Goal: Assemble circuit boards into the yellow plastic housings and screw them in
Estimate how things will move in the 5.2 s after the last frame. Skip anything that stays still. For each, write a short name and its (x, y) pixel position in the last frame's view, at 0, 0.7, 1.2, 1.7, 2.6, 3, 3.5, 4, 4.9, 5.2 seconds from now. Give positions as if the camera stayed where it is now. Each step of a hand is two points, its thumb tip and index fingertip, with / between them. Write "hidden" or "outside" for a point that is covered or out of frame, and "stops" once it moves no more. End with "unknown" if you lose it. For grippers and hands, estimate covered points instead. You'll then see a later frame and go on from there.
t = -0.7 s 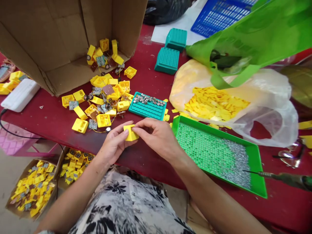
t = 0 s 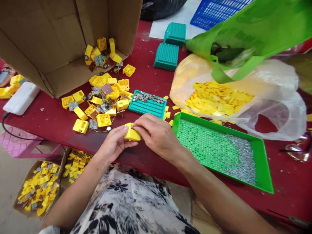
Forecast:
yellow plastic housing: (132, 133) (133, 134) (133, 136) (130, 134) (131, 133) (132, 133) (131, 134) (132, 134) (136, 136) (138, 141)
silver button battery: hidden hidden hidden hidden hidden (135, 125) (132, 132) hidden hidden hidden
left hand: (131, 128)/(134, 127) (133, 130)/(137, 127) (134, 134)/(138, 126) (128, 131)/(135, 125) (128, 130)/(135, 125) (130, 131)/(135, 123) (131, 134)/(134, 123) (132, 135)/(135, 123) (138, 135)/(138, 125) (142, 139)/(140, 130)
right hand: (137, 126)/(133, 130) (141, 126)/(138, 126) (133, 132)/(136, 129) (153, 98)/(149, 99) (148, 101)/(145, 102) (137, 125)/(135, 124) (132, 131)/(135, 126) (133, 132)/(138, 128) (135, 143)/(133, 139) (149, 139)/(148, 141)

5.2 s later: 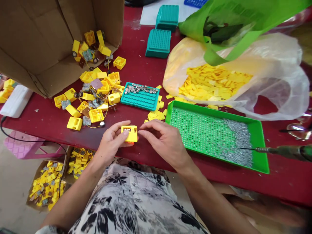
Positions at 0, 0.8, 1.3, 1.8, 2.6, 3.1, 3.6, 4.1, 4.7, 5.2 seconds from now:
yellow plastic housing: (130, 134) (132, 133) (146, 134) (136, 124) (134, 131) (125, 123) (127, 128) (126, 130) (131, 131) (134, 132)
flat yellow battery cover: hidden hidden hidden hidden hidden hidden hidden (142, 127) (133, 130) (135, 130)
left hand: (132, 131)/(131, 122) (134, 129)/(133, 124) (148, 130)/(149, 126) (140, 122)/(137, 117) (136, 134)/(134, 124) (131, 125)/(125, 116) (131, 130)/(125, 120) (131, 135)/(129, 123) (134, 137)/(134, 122) (133, 137)/(137, 123)
right hand: (139, 130)/(139, 132) (164, 123)/(161, 130) (153, 113)/(149, 116) (172, 127)/(166, 128) (147, 123)/(141, 122) (144, 123)/(142, 125) (148, 125)/(142, 127) (144, 125)/(140, 126) (137, 128)/(135, 128) (137, 127)/(139, 126)

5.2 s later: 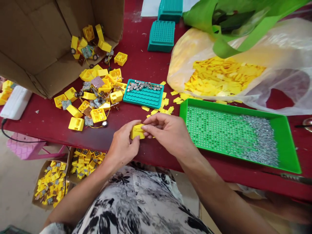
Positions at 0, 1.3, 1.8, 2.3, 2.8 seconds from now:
yellow plastic housing: (137, 131) (138, 137) (148, 132) (171, 143) (172, 140)
grey electric screwdriver: (297, 178) (297, 178) (297, 178) hidden outside
flat yellow battery cover: (139, 129) (138, 135) (148, 130) (171, 140) (172, 137)
left hand: (137, 137)/(140, 122) (141, 141)/(144, 131) (160, 135)/(149, 121) (181, 146)/(169, 134) (181, 142)/(172, 132)
right hand: (142, 126)/(143, 125) (141, 135)/(142, 133) unknown

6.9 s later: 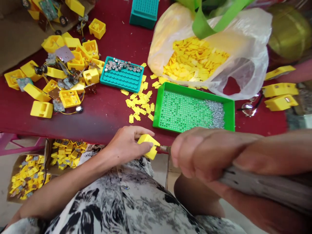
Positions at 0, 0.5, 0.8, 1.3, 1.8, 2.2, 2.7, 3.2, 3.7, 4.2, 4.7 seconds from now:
yellow plastic housing: (149, 146) (106, 165) hidden hidden hidden hidden hidden hidden hidden hidden hidden
yellow plastic housing: (41, 109) (41, 109) (41, 109) (41, 109) (61, 135) (70, 127) (96, 117) (88, 119) (65, 119) (74, 124) (76, 128)
yellow plastic housing: (70, 98) (70, 98) (70, 98) (70, 98) (71, 119) (79, 108) (89, 96) stops
grey electric screwdriver: (253, 182) (202, 134) (202, 134) (202, 134) (202, 134) (202, 134) (202, 134) hidden hidden hidden hidden
small wired circuit board: (58, 105) (58, 105) (58, 105) (58, 105) (75, 131) (85, 132) hidden hidden hidden hidden hidden
small round wired speaker: hidden hidden hidden hidden hidden hidden hidden hidden (90, 115) (97, 116) (104, 118)
left hand: (151, 145)/(155, 137) (102, 169)/(113, 163) (68, 164)/(74, 162) (57, 120)/(44, 111) (62, 131)/(71, 128) (78, 123)/(81, 130) (99, 110)/(107, 108) (90, 112)/(100, 110) (62, 113)/(72, 114) (78, 125)/(80, 114) (78, 130)/(82, 118)

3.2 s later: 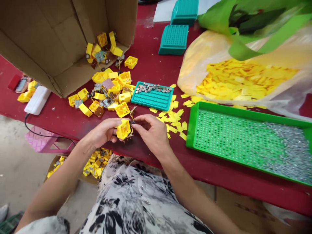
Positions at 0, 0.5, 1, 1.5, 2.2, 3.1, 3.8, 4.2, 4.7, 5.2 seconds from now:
yellow plastic housing: (123, 129) (105, 128) (112, 132) (113, 136) (111, 149) (121, 161) (130, 158) (126, 156) (134, 168) (130, 167)
small wired circuit board: hidden hidden hidden hidden hidden (124, 143) (127, 141) (122, 140) (133, 148) (138, 146)
small round wired speaker: hidden (123, 126) (129, 128) (135, 130) (120, 126) (129, 159) (134, 161) (131, 159) (139, 173) (134, 171)
left hand: (126, 124)/(132, 123) (103, 123)/(109, 124) (114, 134)/(115, 125) (114, 138)/(116, 128) (108, 140)/(120, 145) (119, 158)/(130, 154) (131, 157)/(134, 147) (134, 156)/(132, 147) (143, 170)/(143, 161) (133, 167)/(139, 160)
right hand: (133, 124)/(133, 122) (132, 122)/(128, 119) (134, 131)/(133, 132) (135, 131)/(134, 130) (122, 127)/(121, 128) (132, 156)/(128, 158) (143, 163)/(140, 172) (145, 152)/(137, 150) (145, 145)/(142, 143) (137, 145)/(134, 140)

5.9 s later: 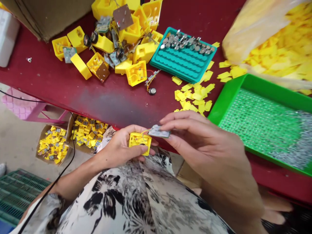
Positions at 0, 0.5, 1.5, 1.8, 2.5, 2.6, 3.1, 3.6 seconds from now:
yellow plastic housing: (140, 143) (135, 138) (140, 139) (142, 142) (142, 140) (143, 140) (144, 137) (144, 136)
small wired circuit board: (159, 132) (155, 126) (141, 153) (146, 147) (147, 144) (147, 144) (148, 143) (149, 140)
left hand: (154, 148)/(149, 137) (150, 145)/(146, 129) (147, 144)/(146, 133) (144, 150)/(153, 131) (153, 153)/(151, 131) (153, 151)/(151, 130) (152, 156)/(153, 128) (156, 151)/(153, 127)
right hand: (164, 132)/(159, 133) (159, 121)/(152, 130) (163, 163)/(143, 153) (163, 146)/(147, 142) (158, 140)/(149, 138) (158, 140)/(149, 139) (157, 136)/(146, 142) (159, 134)/(153, 138)

